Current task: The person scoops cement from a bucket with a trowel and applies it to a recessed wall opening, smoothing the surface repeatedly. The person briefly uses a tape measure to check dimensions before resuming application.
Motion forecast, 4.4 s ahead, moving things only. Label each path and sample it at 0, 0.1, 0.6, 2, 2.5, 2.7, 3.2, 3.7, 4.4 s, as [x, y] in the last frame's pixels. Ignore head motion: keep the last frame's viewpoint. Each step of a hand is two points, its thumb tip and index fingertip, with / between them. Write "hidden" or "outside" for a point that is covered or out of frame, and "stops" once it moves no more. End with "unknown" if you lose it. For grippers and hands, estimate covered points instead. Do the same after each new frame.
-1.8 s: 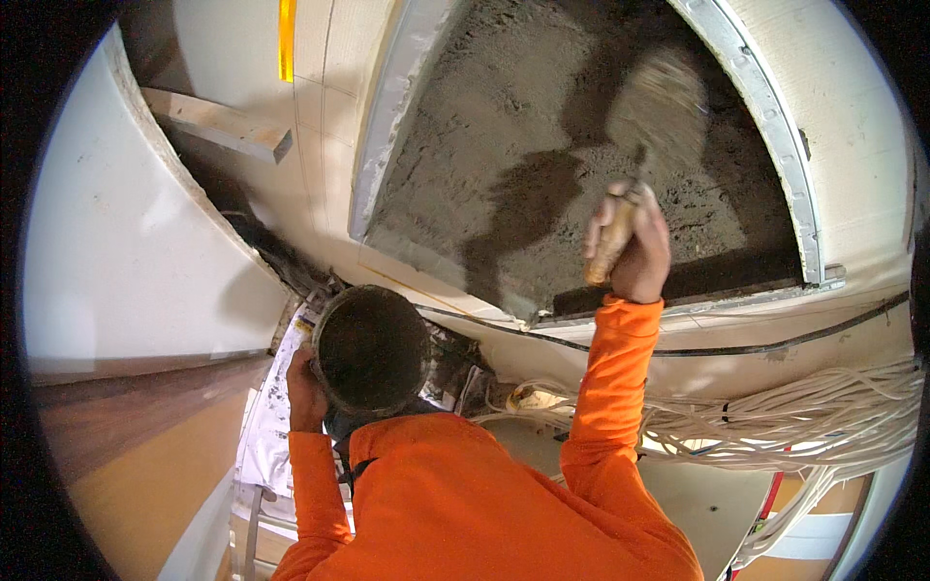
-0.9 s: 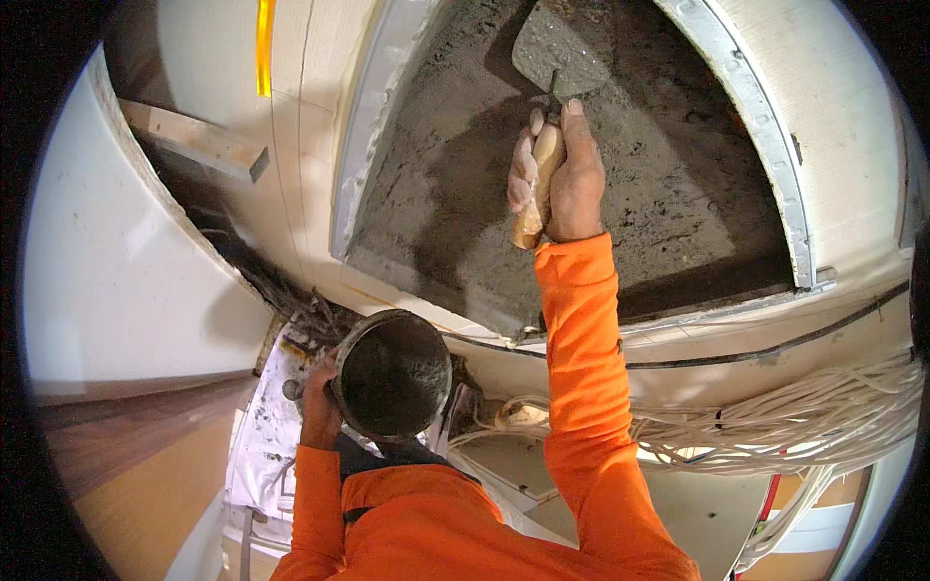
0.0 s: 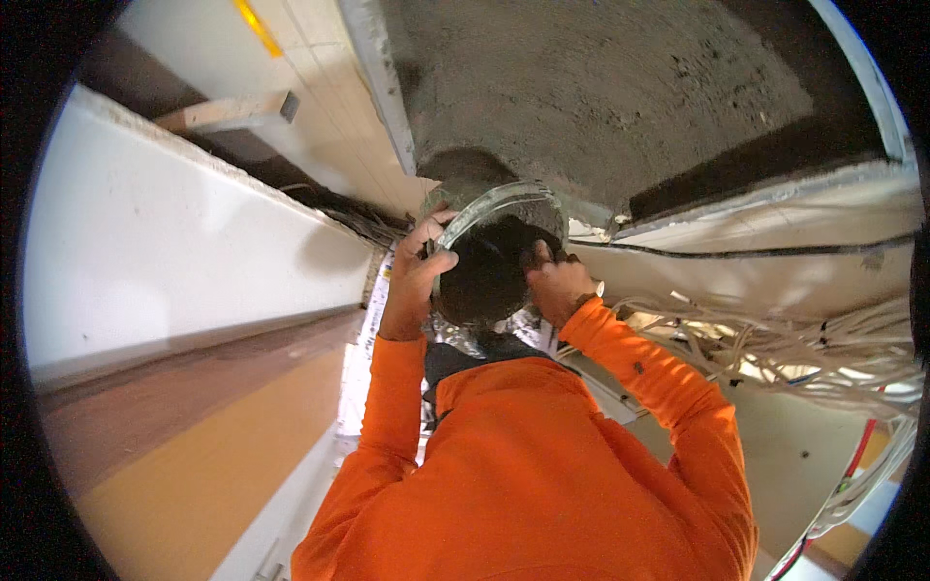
gray-green cement bucket: [491, 247] [496, 247] [512, 223] [446, 272] [456, 265] [446, 276] [419, 281] [449, 276] [419, 272]
wooden-handled trowel: [526, 256] [516, 252] [494, 264] [727, 60] [723, 44] [676, 15] outside [702, 26] [636, 41]
left hand: [451, 259]/[445, 248] [449, 265]/[443, 254] [439, 225]/[449, 206] [376, 305]/[385, 289] [382, 294]/[391, 272] [382, 307]/[387, 288] [355, 313]/[365, 293] [385, 303]/[391, 285] [348, 292]/[356, 275]
right hand: [542, 288]/[540, 278] [534, 291]/[525, 275] [521, 299]/[513, 274] [750, 90]/[715, 79] [756, 60]/[717, 70] [698, 16]/[652, 19] outside [732, 36]/[697, 57] [627, 76]/[619, 87]

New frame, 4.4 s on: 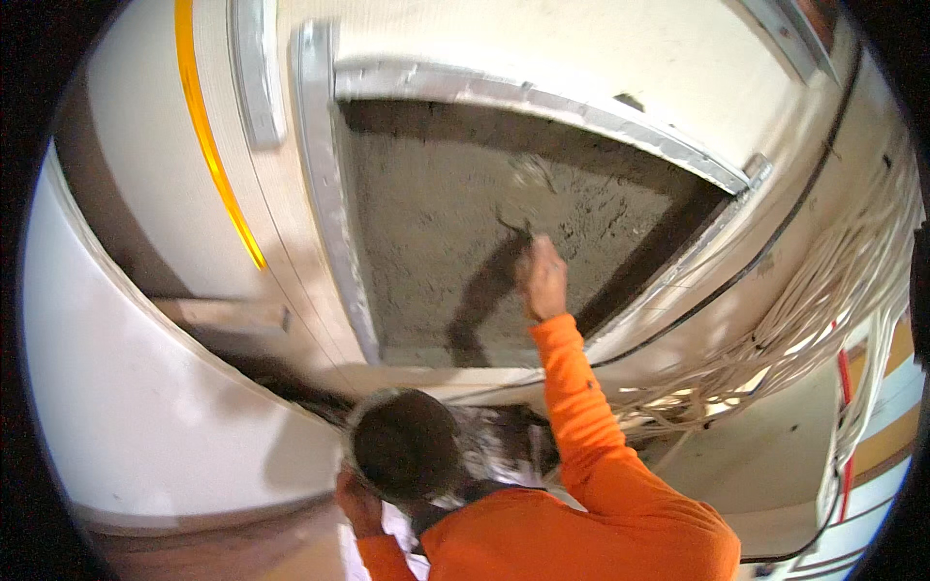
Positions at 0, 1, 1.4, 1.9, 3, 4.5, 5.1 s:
gray-green cement bucket: [405, 446] [372, 468] [364, 449] [379, 439] [389, 433] [395, 402] [350, 469]
wooden-handled trowel: [529, 218] [550, 202] [469, 398] [371, 445] [427, 422] [464, 394] [528, 202]
left hand: [348, 472]/[351, 458] [323, 481]/[322, 455] [317, 458]/[315, 431] [323, 429]/[313, 432] [383, 428]/[374, 426] [342, 401]/[355, 389] [308, 464]/[318, 458]
right hand: [528, 251]/[525, 259] [560, 223]/[545, 224] [474, 436]/[476, 431] [392, 473]/[382, 453] [439, 456]/[437, 447] [471, 427]/[456, 417] [484, 226]/[518, 211]

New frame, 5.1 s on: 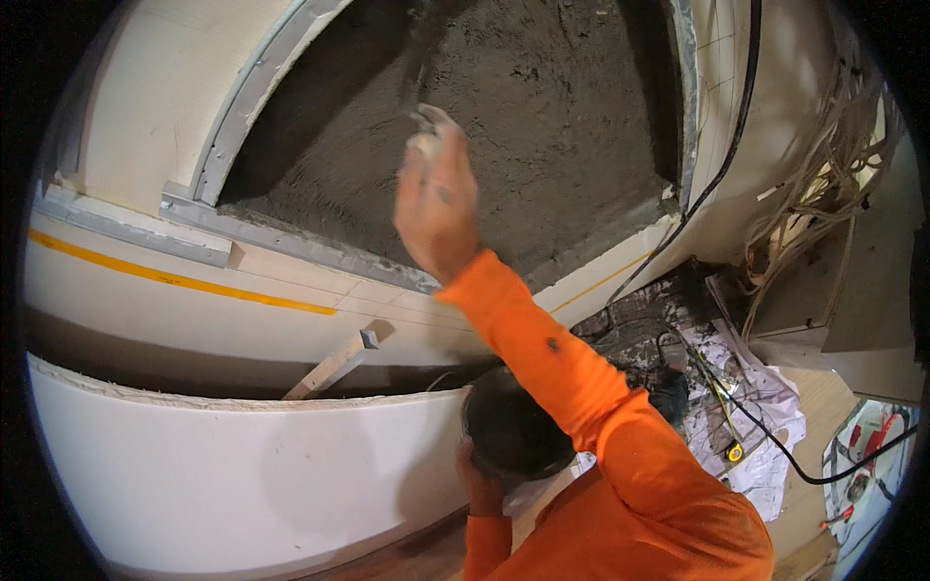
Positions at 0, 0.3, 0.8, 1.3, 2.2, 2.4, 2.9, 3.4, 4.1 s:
gray-green cement bucket: [514, 428] [518, 450] [540, 428] [546, 442] stops
wooden-handled trowel: [421, 99] [375, 80] [436, 139] [462, 22] [396, 92] [360, 124] [459, 46] [352, 148] [410, 90]
left hand: [471, 442]/[481, 432] [477, 462]/[488, 449] [486, 448]/[495, 435] [494, 460]/[505, 450] [493, 470]/[499, 464] stops
right hand: [404, 157]/[423, 114] [356, 153]/[374, 106] [454, 193]/[461, 151] [511, 43]/[528, 32] [395, 125]/[399, 127] [359, 168]/[372, 154] [477, 72]/[500, 61] [365, 178]/[385, 165] [426, 118]/[432, 119]

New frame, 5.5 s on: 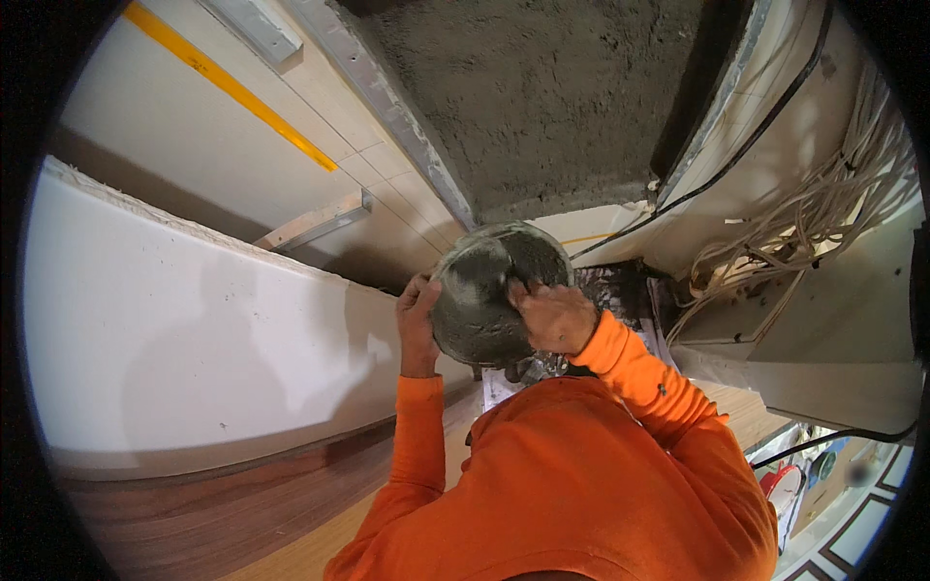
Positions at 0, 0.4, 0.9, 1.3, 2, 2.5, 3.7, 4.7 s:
gray-green cement bucket: [497, 293] [511, 271] [493, 278] [486, 281] [507, 284] [506, 282] [491, 260] [509, 266]
wooden-handled trowel: [501, 279] [513, 259] [516, 259] [534, 258] [539, 254] [549, 260] [526, 288] [496, 295]
left hand: [436, 280]/[433, 292] [447, 260]/[441, 273] [448, 265]/[446, 276] [472, 269]/[464, 276] [481, 260]/[481, 267] [475, 271]/[471, 280] [444, 253]/[436, 265] [442, 248]/[444, 248]
right hand: [529, 324]/[517, 282] [536, 321]/[532, 279] [540, 316]/[536, 274] [553, 307]/[558, 281] [579, 304]/[571, 274] [562, 312]/[555, 291] [568, 326]/[549, 295] [525, 326]/[521, 303]

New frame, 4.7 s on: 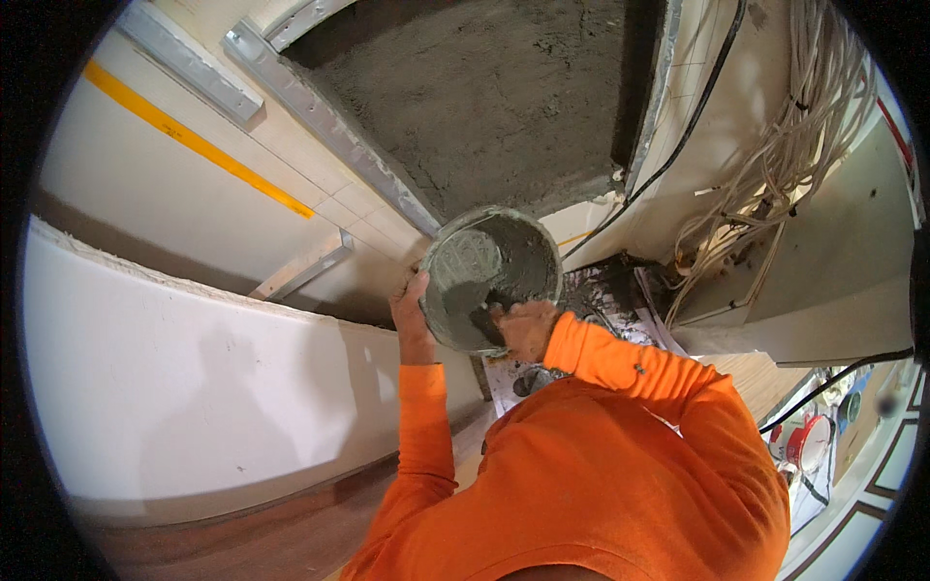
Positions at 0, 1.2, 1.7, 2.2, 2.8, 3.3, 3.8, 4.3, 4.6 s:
gray-green cement bucket: [490, 279] [484, 278] [480, 285] [517, 292] [502, 294] [490, 289] [483, 246] [491, 236] [503, 224]
wooden-handled trowel: [484, 309] [510, 247] [536, 298] [535, 337] [542, 283] [530, 307] [488, 279] [518, 195] [469, 51]
left hand: [424, 274]/[426, 274] [449, 275]/[444, 285] [463, 280]/[450, 293] [494, 300]/[477, 313] [479, 289]/[464, 302] [482, 283]/[463, 296] [416, 258]/[422, 259] [434, 269]/[440, 256] [462, 270]/[465, 257]
right hand: [517, 334]/[510, 313] [535, 291]/[526, 262] [556, 325]/[559, 299] [544, 341]/[546, 338] [586, 307]/[582, 282] [560, 324]/[556, 303] [528, 318]/[528, 295] [571, 229]/[572, 205] [519, 92]/[509, 84]

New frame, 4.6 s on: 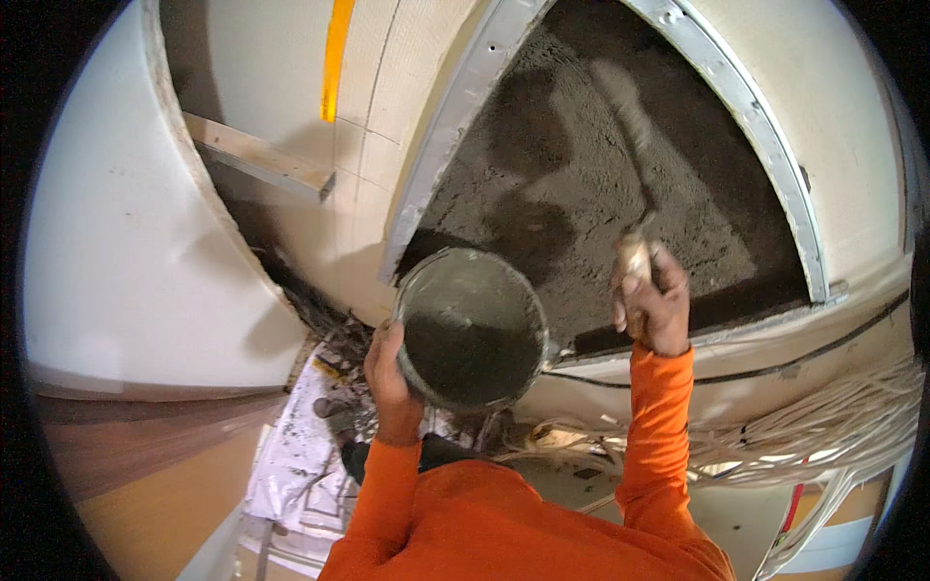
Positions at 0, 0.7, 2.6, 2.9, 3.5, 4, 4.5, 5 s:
gray-green cement bucket: [469, 328] [405, 374] [401, 399] [384, 403] [373, 414] [379, 410] [394, 375] [442, 349]
wooden-handled trowel: [642, 196] [679, 171] [638, 166] [726, 221] [603, 136] [574, 116] [499, 362] [429, 389]
left hand: [395, 327]/[406, 316] [343, 397]/[352, 384] [343, 414]/[352, 403] [328, 421]/[337, 411] [320, 435]/[329, 427] [327, 431]/[336, 423] [340, 390]/[340, 402] [379, 352]/[367, 371]
right hand: [628, 275]/[627, 254] [699, 229]/[672, 208] [636, 220]/[641, 226] [724, 260]/[707, 267] [613, 160]/[556, 153] [579, 167]/[570, 179] [526, 396]/[523, 388] [456, 412]/[448, 398]

